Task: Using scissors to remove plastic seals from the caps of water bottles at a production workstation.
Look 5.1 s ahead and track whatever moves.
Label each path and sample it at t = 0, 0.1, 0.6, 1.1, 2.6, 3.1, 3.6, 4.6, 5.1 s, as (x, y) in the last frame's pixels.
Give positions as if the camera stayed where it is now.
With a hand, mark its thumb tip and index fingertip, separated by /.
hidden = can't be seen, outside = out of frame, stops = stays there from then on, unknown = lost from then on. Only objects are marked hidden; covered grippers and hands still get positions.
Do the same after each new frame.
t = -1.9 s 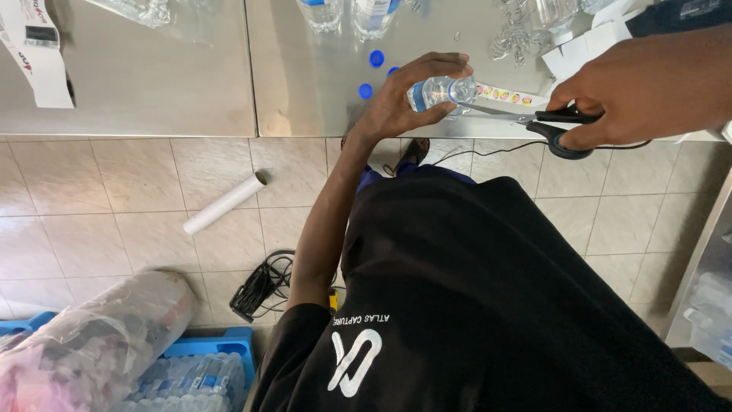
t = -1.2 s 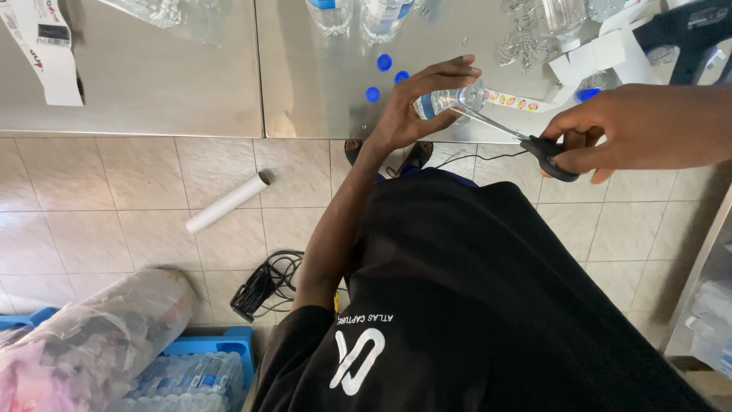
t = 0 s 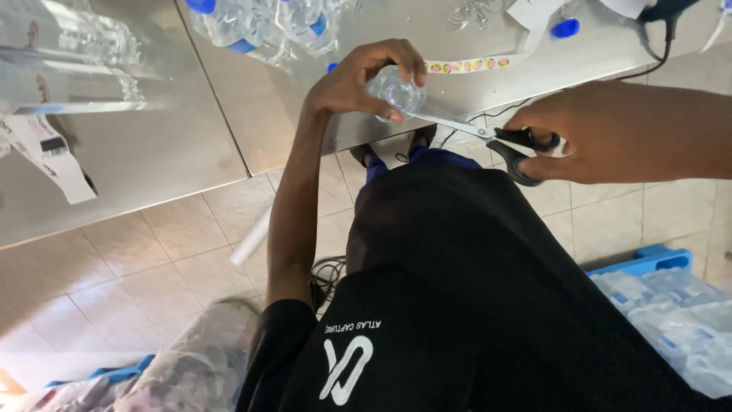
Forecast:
black-handled scissors: (486, 134) (497, 116) (475, 109) (476, 103) (499, 102) (503, 62) (495, 61) (452, 114) (434, 126)
clear water bottle with blue label: (395, 90) (397, 87) (406, 84) (406, 87) (401, 96) (405, 96) (400, 104) (393, 95) (393, 96)
left hand: (403, 121)/(406, 84) (406, 117)/(410, 80) (400, 106)/(406, 80) (399, 107)/(406, 82) (412, 111)/(429, 83) (407, 97)/(431, 70) (403, 97)/(431, 74) (425, 104)/(380, 69) (421, 113)/(383, 58)
right hand: (524, 170)/(518, 150) (531, 156)/(521, 113) (513, 132)/(514, 97) (516, 118)/(517, 90) (540, 113)/(556, 91) (547, 61)/(518, 42) (520, 55)/(513, 75) (488, 126)/(462, 142) (459, 147)/(442, 151)

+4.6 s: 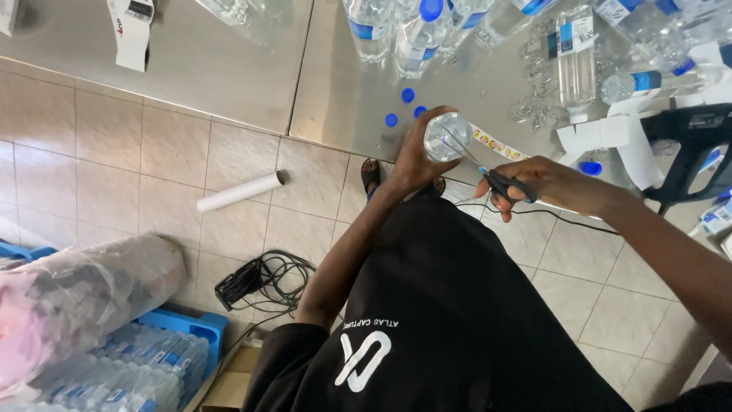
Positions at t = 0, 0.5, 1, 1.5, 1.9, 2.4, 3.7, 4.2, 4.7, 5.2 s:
black-handled scissors: (485, 172) (469, 172) (467, 183) (467, 180) (460, 181) (453, 182) (581, 172) (620, 156) (620, 151) (627, 151)
left hand: (464, 157)/(448, 112) (459, 160)/(455, 106) (456, 171)/(461, 116) (452, 172)/(463, 118) (450, 170)/(462, 118) (450, 174)/(463, 122) (475, 159)/(455, 105) (475, 160)/(450, 104) (463, 165)/(444, 107) (421, 149)/(423, 104)
right hand: (509, 192)/(478, 197) (480, 195)/(461, 196) (473, 207)/(457, 198) (469, 203)/(454, 191) (449, 211)/(443, 191) (444, 212)/(435, 195) (569, 180)/(586, 162) (618, 175)/(632, 165) (622, 168)/(635, 158) (635, 166)/(645, 155)

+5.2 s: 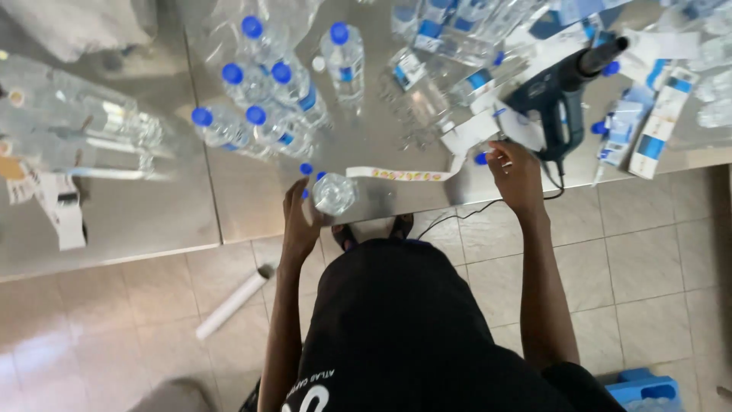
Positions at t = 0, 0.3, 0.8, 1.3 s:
left hand: (320, 216)/(305, 181) (362, 209)/(326, 178) (364, 203)/(330, 177) (366, 195)/(327, 175)
right hand: (490, 156)/(491, 145) (688, 1)/outside outside (573, 56)/(558, 38)

